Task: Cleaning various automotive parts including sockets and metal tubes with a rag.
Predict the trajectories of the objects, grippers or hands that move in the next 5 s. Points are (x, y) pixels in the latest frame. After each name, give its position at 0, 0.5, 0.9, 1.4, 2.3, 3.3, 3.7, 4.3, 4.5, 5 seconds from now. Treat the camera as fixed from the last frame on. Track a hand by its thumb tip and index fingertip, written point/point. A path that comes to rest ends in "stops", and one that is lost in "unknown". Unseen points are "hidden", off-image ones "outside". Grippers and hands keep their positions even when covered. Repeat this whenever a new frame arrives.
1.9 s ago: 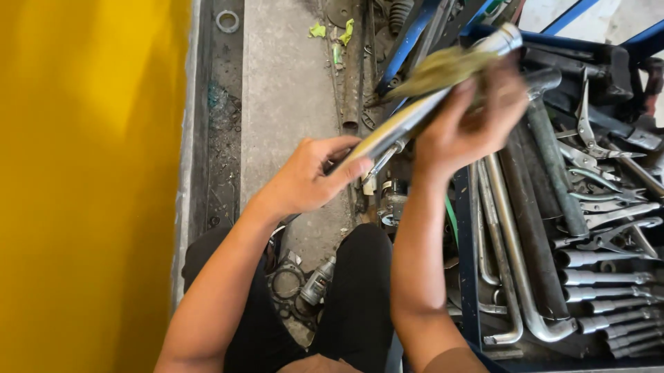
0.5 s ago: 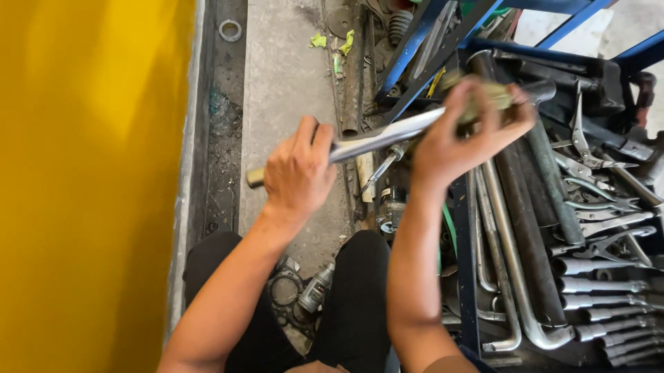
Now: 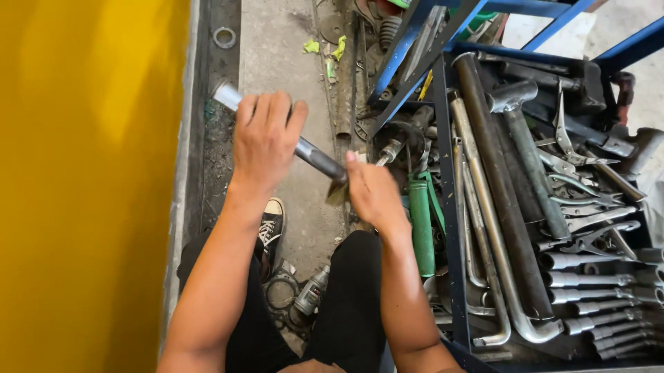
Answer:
chrome metal tube: (316, 159) (317, 149) (368, 129) (410, 142) (370, 119) (376, 136) (391, 157) (342, 150) (330, 156) (306, 163)
olive green rag: (341, 186) (320, 186) (357, 151) (451, 94) (378, 105) (381, 141) (444, 109) (410, 87) (364, 129) (391, 179)
left hand: (292, 116)/(297, 103) (302, 122)/(271, 68) (342, 146)/(360, 136) (364, 178)/(366, 220) (333, 152)/(345, 205) (346, 173)/(345, 207) (358, 203)/(350, 186) (325, 190)/(313, 175) (310, 183)/(302, 165) (270, 141)/(273, 131)
right hand: (350, 155)/(356, 187) (334, 154)/(312, 180) (367, 144)/(358, 140) (499, 87)/(477, 48) (369, 114)/(362, 111) (372, 143)/(383, 132) (435, 117)/(453, 101) (406, 102)/(415, 83) (366, 139)/(368, 125) (413, 162)/(402, 166)

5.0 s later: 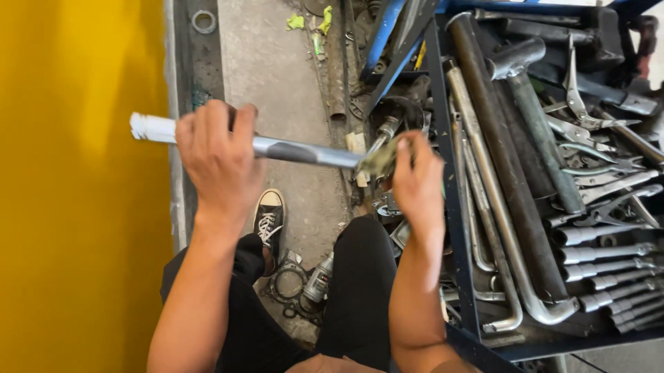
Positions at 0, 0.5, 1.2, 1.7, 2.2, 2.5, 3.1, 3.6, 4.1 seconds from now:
chrome metal tube: (285, 151) (327, 190) (465, 191) (456, 173) (443, 171) (442, 175) (442, 189) stops
olive green rag: (384, 157) (354, 239) (437, 226) (447, 252) (463, 278) (470, 261) (452, 247) (441, 237) (443, 233)
shorter L-shaped steel socket handle: (466, 193) (466, 193) (466, 193) (466, 193) (466, 193) (466, 193) (466, 193) (435, 189) (439, 187)
left hand: (248, 128)/(249, 117) (327, 129)/(319, 131) (439, 169)/(463, 157) (429, 166)/(452, 154) (423, 183)/(448, 175) (420, 181)/(443, 175) (418, 192)/(408, 104) (401, 134)/(400, 122) (396, 126)/(399, 117)
right hand: (407, 137)/(395, 142) (335, 248)/(334, 230) (464, 207)/(433, 209) (468, 241)/(454, 235) (507, 289)/(466, 263) (504, 266)/(486, 254) (471, 242)/(470, 237) (454, 227)/(447, 225) (436, 214)/(432, 219)

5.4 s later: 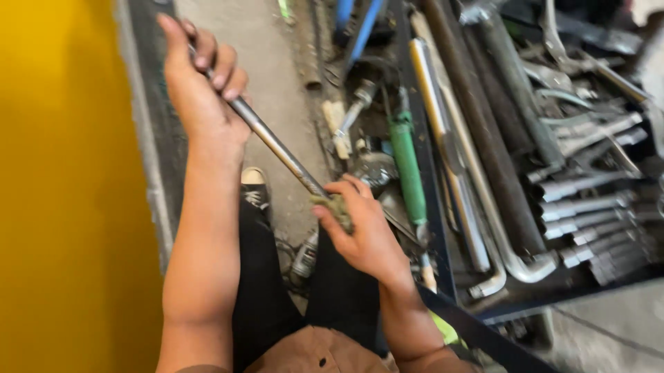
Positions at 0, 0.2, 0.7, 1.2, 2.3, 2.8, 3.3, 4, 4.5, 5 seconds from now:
olive green rag: (336, 207) (369, 184) (389, 150) (413, 128) (394, 83) (373, 99) (344, 92) (292, 113) (273, 183) (271, 143)
shorter L-shaped steel socket handle: (278, 148) (273, 142) (300, 144) (315, 157) (327, 181) (321, 160) (311, 151) (287, 140) (269, 153) (287, 153)
left hand: (156, 24)/(193, 37) (214, 46)/(172, 21) (269, 134)/(217, 129) (300, 154)/(268, 184) (300, 180)/(294, 230) (293, 173)/(296, 215) (289, 170)/(308, 209) (269, 166)/(298, 197) (257, 184)/(286, 195) (277, 195)/(301, 209)
right hand: (318, 210)/(330, 190) (356, 179)/(353, 180) (405, 133)/(376, 128) (415, 115)/(396, 120) (372, 74)/(373, 70) (353, 86)/(339, 93) (331, 84)/(320, 86) (279, 108)/(270, 100) (250, 179)/(239, 188) (274, 118)/(270, 122)

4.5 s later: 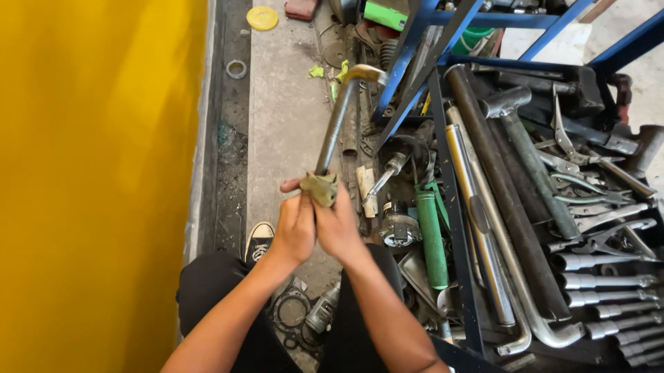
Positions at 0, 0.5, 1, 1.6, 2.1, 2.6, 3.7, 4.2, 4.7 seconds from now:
olive green rag: (322, 188) (326, 154) (322, 183) (301, 279) (340, 296) (436, 304) (417, 297) (411, 298) (421, 305)
shorter L-shaped steel socket handle: (326, 159) (339, 162) (342, 170) (265, 204) (295, 214) (394, 215) (453, 213) (462, 225) (463, 232)
left hand: (307, 188)/(327, 205) (322, 201)/(338, 221) (313, 181)/(314, 176) (232, 150)/(255, 164) (247, 155)/(271, 174) (400, 173)/(395, 177) (517, 281)/(487, 266) (477, 287)/(468, 269) (483, 299)/(475, 286)
right hand: (305, 179)/(292, 190) (333, 133)/(327, 138) (329, 182)/(331, 174) (301, 274)/(298, 274) (345, 273)/(327, 292) (430, 293)/(413, 287) (424, 287)/(414, 275) (414, 284)/(406, 275) (424, 289)/(425, 284)

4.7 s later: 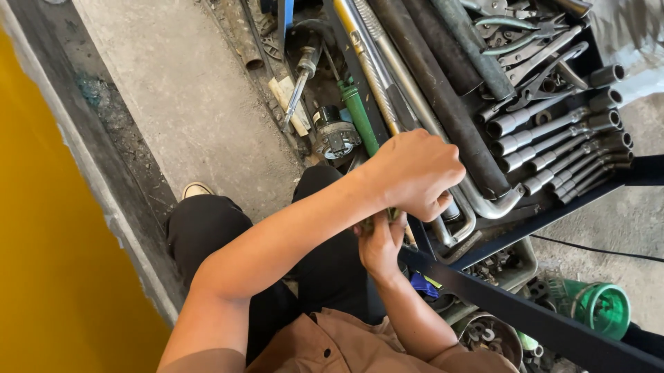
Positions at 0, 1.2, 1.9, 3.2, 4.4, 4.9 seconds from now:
chrome metal tube: (392, 104) (386, 108) (387, 108) (419, 118) (448, 119) (414, 126)
olive green rag: (382, 219) (406, 123) (402, 124) (441, 169) (469, 174) (438, 184)
shorter L-shaped steel socket handle: (396, 130) (323, 112) (325, 113) (353, 121) (350, 103) (350, 103)
longer L-shaped steel socket handle: (436, 166) (436, 166) (436, 166) (436, 166) (436, 166) (397, 126)
left hand: (435, 194)/(425, 184) (355, 125)/(356, 117) (357, 126)/(358, 117) (400, 183)/(388, 176) (417, 187)/(427, 177) (457, 221)/(466, 197)
right hand: (380, 202)/(380, 195) (375, 124)/(406, 114) (382, 132)/(408, 118) (409, 135)/(433, 159) (439, 134)/(459, 165) (411, 157)/(437, 183)

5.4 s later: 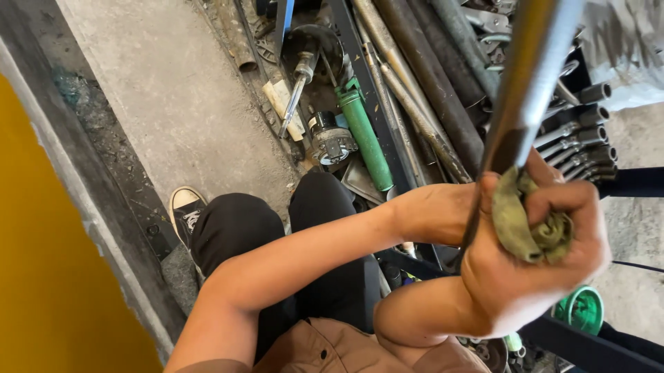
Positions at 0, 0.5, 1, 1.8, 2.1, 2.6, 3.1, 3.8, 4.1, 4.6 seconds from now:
chrome metal tube: (506, 155) (529, 173) (582, 217) (416, 109) (424, 83) (443, 71) (440, 70) outside stops
olive green rag: (529, 220) (545, 256) (576, 308) (433, 144) (445, 111) (457, 87) (448, 71) (235, 197) (263, 209) (275, 205)
longer L-shaped steel socket handle: (436, 143) (439, 141) (439, 82) (161, 60) (224, 93) (239, 119) (245, 131) (187, 168) (188, 174) (196, 184)
left hand: (486, 229)/(519, 217) (486, 230)/(517, 228) (476, 100)/(508, 81) (73, 43)/(58, 12) (184, 55)/(181, 38) (215, 72)/(211, 54) (222, 87)/(219, 74) (59, 85)/(131, 105) outside/(86, 115) (25, 67)/(122, 123)
right hand: (489, 181)/(522, 215) (514, 186)/(530, 240) (554, 229)/(595, 245) (417, 130)/(432, 135) (430, 101)/(440, 103) (444, 93)/(456, 85) (448, 79)/(449, 62) (212, 186)/(214, 175) (241, 222)/(265, 234) (253, 189)/(245, 222)

